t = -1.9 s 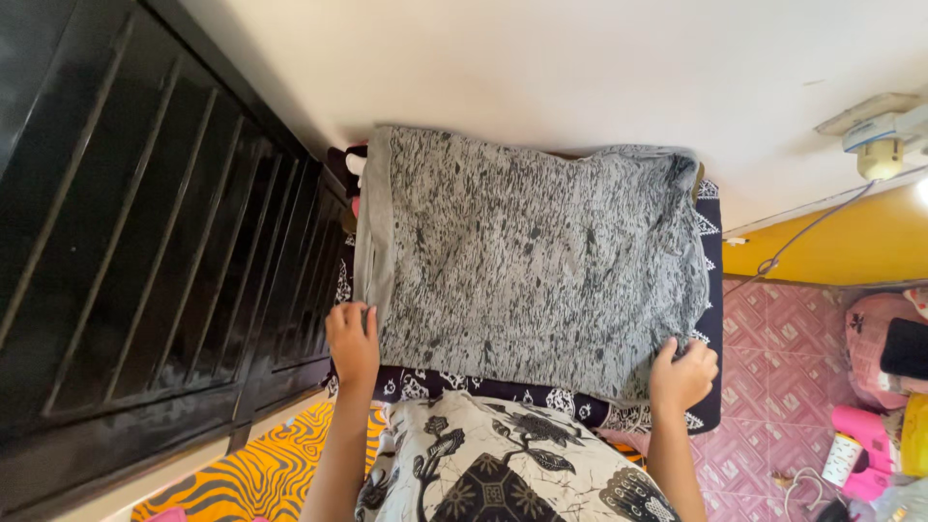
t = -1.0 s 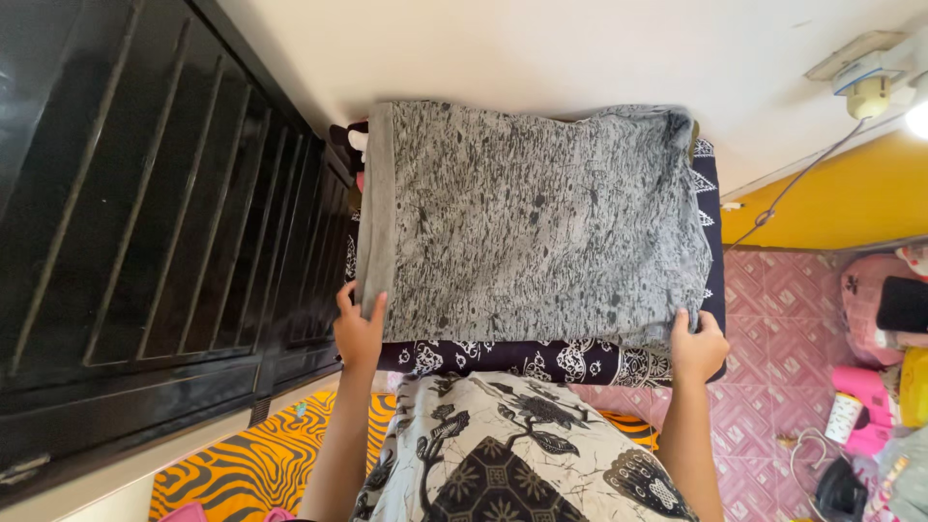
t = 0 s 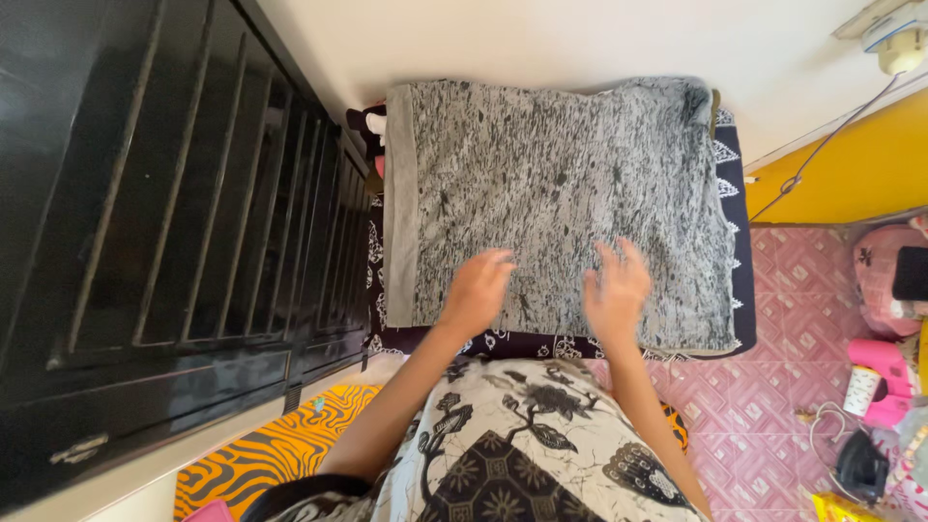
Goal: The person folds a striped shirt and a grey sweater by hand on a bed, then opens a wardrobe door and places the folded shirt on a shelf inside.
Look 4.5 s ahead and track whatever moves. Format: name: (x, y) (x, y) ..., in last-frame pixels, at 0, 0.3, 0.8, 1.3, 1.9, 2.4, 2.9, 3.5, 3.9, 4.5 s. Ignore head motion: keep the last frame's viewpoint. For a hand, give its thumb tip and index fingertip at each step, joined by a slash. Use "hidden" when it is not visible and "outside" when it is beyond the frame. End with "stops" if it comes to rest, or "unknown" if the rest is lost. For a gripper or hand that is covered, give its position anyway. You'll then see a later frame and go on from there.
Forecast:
left hand: (502, 281)/(508, 265) (502, 282)/(498, 243) (443, 264)/(423, 246) (479, 248)/(452, 211) (534, 268)/(535, 234) (414, 271)/(394, 238) (521, 277)/(516, 242) (424, 272)/(407, 249) (513, 268)/(511, 235) (479, 241)/(473, 215)
right hand: (590, 272)/(602, 247) (544, 275)/(550, 240) (661, 276)/(692, 258) (575, 255)/(595, 220) (546, 264)/(555, 229) (622, 274)/(637, 243) (525, 278)/(523, 245) (634, 272)/(656, 245) (535, 269)/(541, 233) (577, 249)/(594, 216)

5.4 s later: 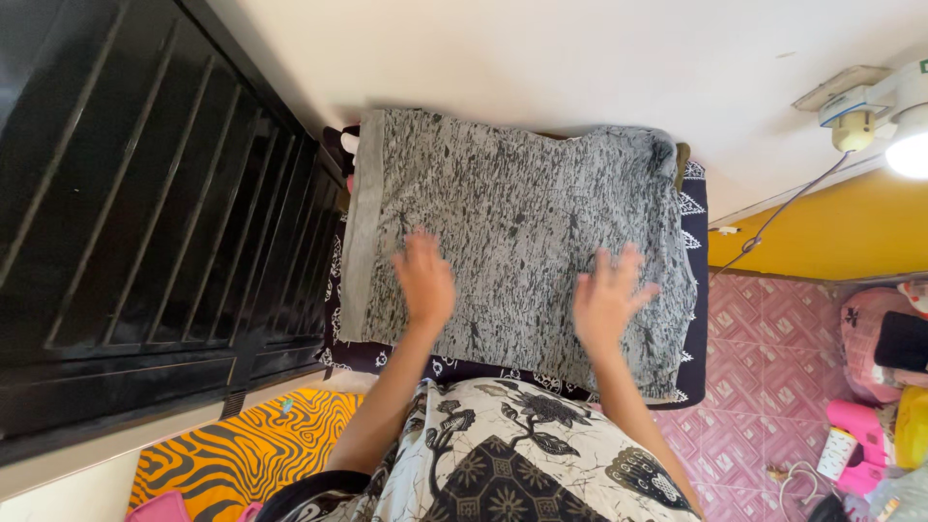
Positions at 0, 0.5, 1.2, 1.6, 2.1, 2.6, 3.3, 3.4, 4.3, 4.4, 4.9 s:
left hand: (442, 265)/(431, 236) (443, 285)/(429, 253) (495, 305)/(493, 271) (410, 306)/(400, 271) (415, 307)/(405, 274) (489, 317)/(485, 274) (497, 281)/(496, 255) (513, 284)/(515, 248) (523, 295)/(527, 262) (520, 297)/(523, 264) (410, 261)/(395, 229)
right hand: (585, 278)/(603, 253) (564, 292)/(579, 261) (512, 308)/(519, 275) (615, 309)/(636, 281) (636, 311)/(658, 286) (499, 318)/(507, 280) (538, 285)/(553, 252) (515, 283)/(523, 248) (529, 294)/(535, 258) (523, 294)/(526, 258) (632, 294)/(657, 270)

